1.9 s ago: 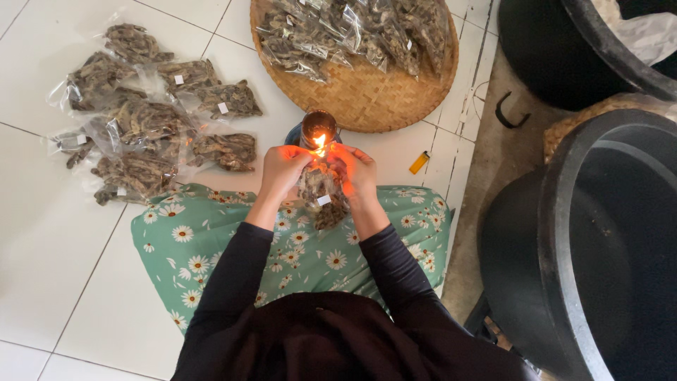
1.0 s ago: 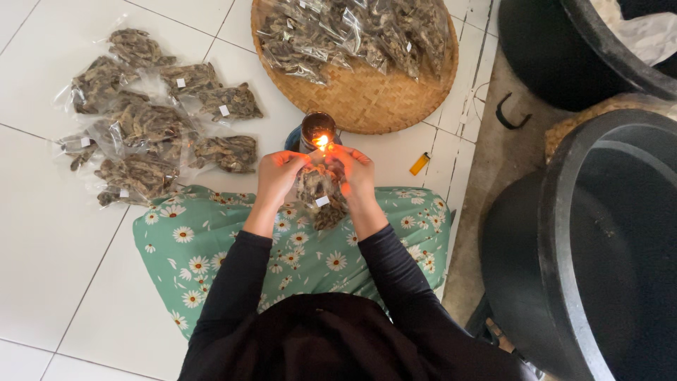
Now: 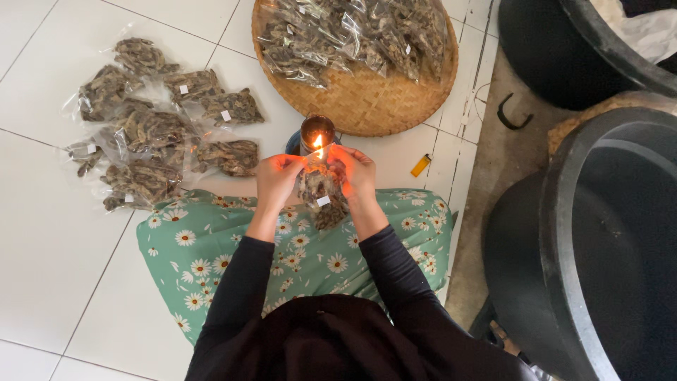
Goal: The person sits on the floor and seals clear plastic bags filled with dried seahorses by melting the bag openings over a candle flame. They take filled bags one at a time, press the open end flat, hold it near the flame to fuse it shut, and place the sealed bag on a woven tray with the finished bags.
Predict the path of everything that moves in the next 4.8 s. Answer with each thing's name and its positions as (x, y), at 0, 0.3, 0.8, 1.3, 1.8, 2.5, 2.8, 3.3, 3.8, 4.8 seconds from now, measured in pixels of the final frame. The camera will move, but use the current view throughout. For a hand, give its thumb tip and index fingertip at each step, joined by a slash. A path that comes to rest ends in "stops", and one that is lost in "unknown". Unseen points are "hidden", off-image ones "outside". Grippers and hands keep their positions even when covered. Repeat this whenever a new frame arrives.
clear plastic bag of dried seahorses: (322, 194) (323, 192) (322, 193) (325, 190) (330, 188) (322, 191) (327, 188) (330, 186) (335, 185) (338, 183)
right hand: (339, 149)/(337, 148) (340, 147)/(339, 146) (339, 149)/(337, 147) (343, 145)/(341, 146) (349, 144)/(349, 144) (340, 146)/(338, 145) (345, 143)/(343, 143) (349, 141)/(349, 142) (354, 141)/(352, 143) (360, 141)/(360, 141)

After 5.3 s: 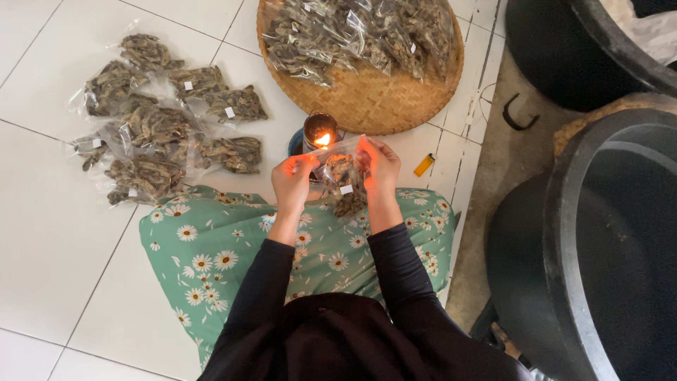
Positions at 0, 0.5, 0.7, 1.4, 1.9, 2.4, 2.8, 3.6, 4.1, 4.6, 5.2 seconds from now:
clear plastic bag of dried seahorses: (344, 181) (347, 180) (349, 179) (354, 177) (357, 175) (355, 174) (348, 173) (339, 174) (332, 175) (327, 178) (320, 182)
left hand: (310, 158)/(313, 157) (314, 156)/(314, 156) (315, 155)/(316, 155) (321, 154)/(322, 154) (326, 153)/(326, 155) (322, 153)/(323, 152) (315, 154)/(316, 155) (305, 159)/(306, 160) (297, 164)/(298, 164) (290, 169)/(291, 170) (281, 176)/(283, 175)
right hand: (366, 139)/(367, 141) (371, 138)/(371, 138) (373, 138)/(373, 138) (378, 136)/(378, 137) (382, 135)/(383, 136) (379, 133)/(379, 135) (372, 133)/(371, 134) (360, 132)/(361, 133) (351, 132)/(351, 132) (344, 135)/(343, 133) (335, 142)/(334, 141)

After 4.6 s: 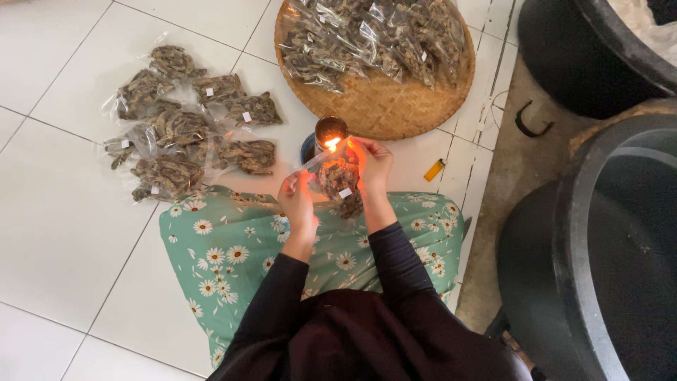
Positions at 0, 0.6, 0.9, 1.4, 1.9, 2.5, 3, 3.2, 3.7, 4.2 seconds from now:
clear plastic bag of dried seahorses: (338, 182) (332, 185) (327, 188) (312, 196) (316, 204) (319, 208) (306, 217) (294, 222) (289, 219) (181, 109)
left hand: (302, 172)/(303, 173) (294, 179)/(295, 178) (290, 183)/(290, 183) (275, 190)/(272, 186) (283, 195)/(277, 193) (289, 202)/(285, 202) (296, 208)/(293, 209) (292, 213)/(289, 209) (274, 205)/(266, 207) (126, 124)/(131, 125)
right hand: (356, 140)/(354, 138) (346, 147)/(345, 146) (340, 150)/(339, 148) (343, 170)/(345, 171) (348, 190)/(349, 181) (322, 221)/(339, 164) (300, 219)/(295, 205) (289, 224)/(286, 211) (303, 207)/(302, 194) (433, 95)/(446, 75)

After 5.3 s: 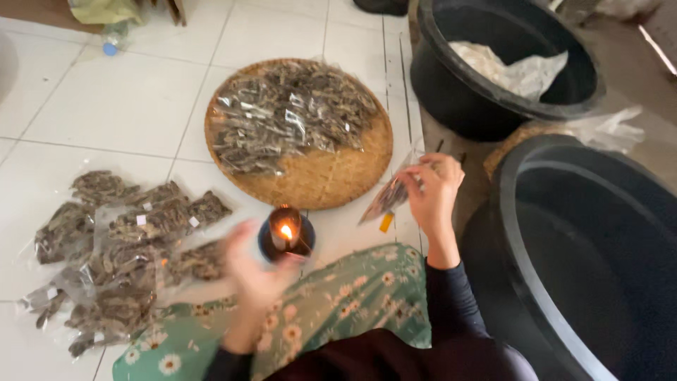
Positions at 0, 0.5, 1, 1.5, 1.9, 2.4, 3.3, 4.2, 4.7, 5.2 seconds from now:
clear plastic bag of dried seahorses: (394, 193) (350, 273) (341, 275) (335, 283) (353, 283) (344, 286) (331, 292) (316, 298) (312, 291) (331, 295)
left hand: (299, 255)/(245, 230) (354, 297)/(340, 260) (334, 281)/(313, 255) (334, 286)/(318, 275) (328, 286)/(337, 266) (334, 305)/(324, 272) (346, 312)/(327, 272) (327, 297)/(321, 281) (294, 275)/(299, 273) (307, 274)/(321, 276)
right hand: (402, 176)/(410, 174) (389, 253)/(373, 242) (410, 290)/(392, 282) (402, 312)/(403, 316) (398, 296)/(392, 297) (371, 281)/(371, 277) (343, 278)/(346, 276) (325, 298)/(314, 294) (415, 291)/(422, 280) (350, 264)/(345, 256)

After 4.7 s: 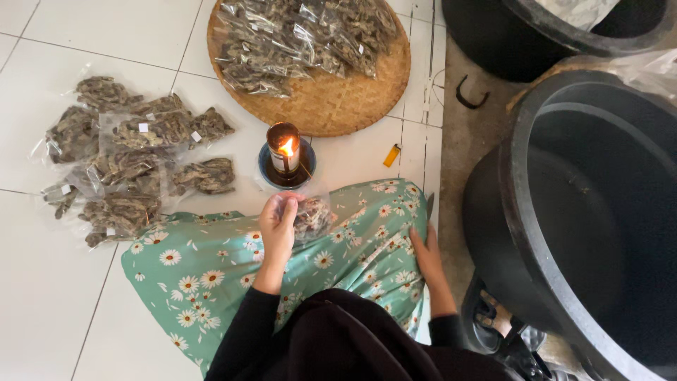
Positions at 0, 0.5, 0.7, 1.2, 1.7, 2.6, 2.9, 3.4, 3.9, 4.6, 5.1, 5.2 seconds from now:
clear plastic bag of dried seahorses: (310, 216) (327, 221) (317, 215) (311, 220) (315, 221) (317, 220) (309, 223) (309, 217) (319, 218) (307, 223) (309, 219) (310, 216)
left hand: (293, 198)/(297, 197) (304, 198)/(319, 201) (292, 193)/(305, 194) (309, 211)/(295, 194) (310, 209)/(305, 203) (313, 201)/(309, 196) (305, 202)/(300, 203) (288, 190)/(290, 202) (316, 206)/(303, 189) (296, 200)/(294, 194) (291, 191)/(285, 194) (292, 196)/(285, 191)
right hand: (412, 229)/(421, 220) (348, 192)/(344, 184) (333, 191)/(331, 183) (324, 200)/(323, 201) (323, 201)/(320, 194) (327, 192)/(322, 192) (318, 199)/(315, 196) (321, 196)/(320, 190) (338, 187)/(329, 194) (319, 196)/(313, 195) (326, 188)/(321, 187) (327, 189)/(323, 186)

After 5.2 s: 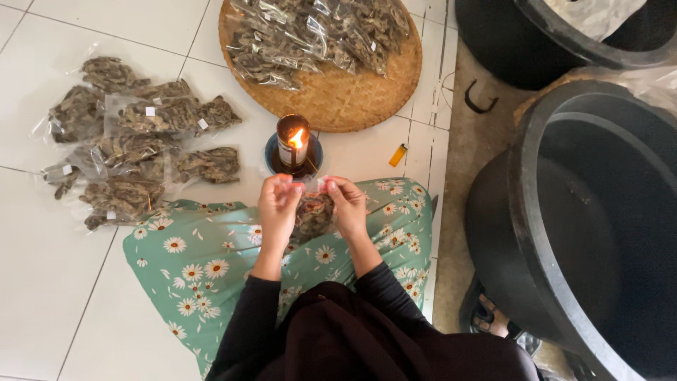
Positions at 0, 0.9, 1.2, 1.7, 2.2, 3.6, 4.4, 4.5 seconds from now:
clear plastic bag of dried seahorses: (313, 212) (315, 205) (317, 208) (336, 195) (349, 208) (330, 211) stops
left hand: (296, 190)/(289, 185) (290, 193)/(290, 186) (275, 188)/(280, 183) (322, 203)/(318, 202) (359, 218)/(314, 180) (325, 203)/(325, 195) (304, 196)/(293, 188) (303, 193)/(301, 188)
right hand: (332, 185)/(327, 181) (339, 184)/(334, 181) (345, 182)/(340, 177) (359, 189)/(370, 165) (378, 203)/(365, 186) (354, 191)/(346, 186) (354, 194)/(361, 183) (355, 194)/(353, 192)

